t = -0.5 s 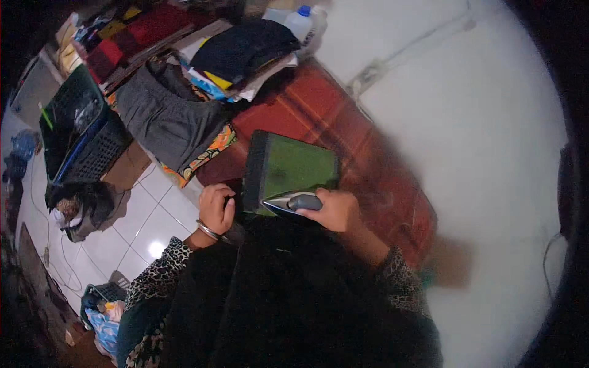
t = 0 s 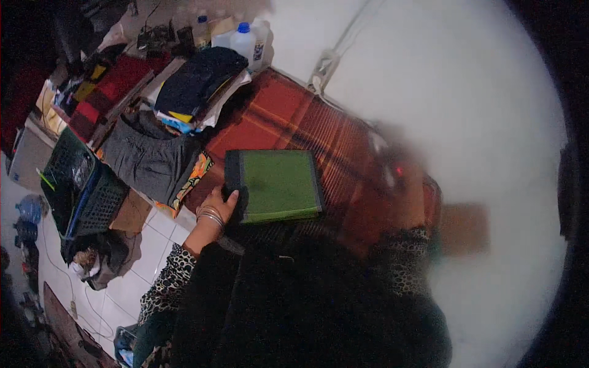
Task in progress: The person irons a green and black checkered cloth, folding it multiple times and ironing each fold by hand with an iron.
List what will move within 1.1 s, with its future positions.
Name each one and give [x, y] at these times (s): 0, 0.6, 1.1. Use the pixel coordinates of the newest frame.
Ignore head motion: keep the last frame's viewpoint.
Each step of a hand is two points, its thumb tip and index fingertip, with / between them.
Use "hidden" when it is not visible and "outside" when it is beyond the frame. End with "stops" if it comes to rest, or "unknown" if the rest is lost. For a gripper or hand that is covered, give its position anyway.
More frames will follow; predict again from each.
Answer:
folded green and black cloth: [273, 186] [275, 185] [213, 219]
left hand: [236, 194]/[218, 185] [245, 176]/[252, 185] [210, 229]/[208, 209]
right hand: [394, 154]/[399, 152] [400, 166]/[397, 161] [302, 207]/[294, 201]

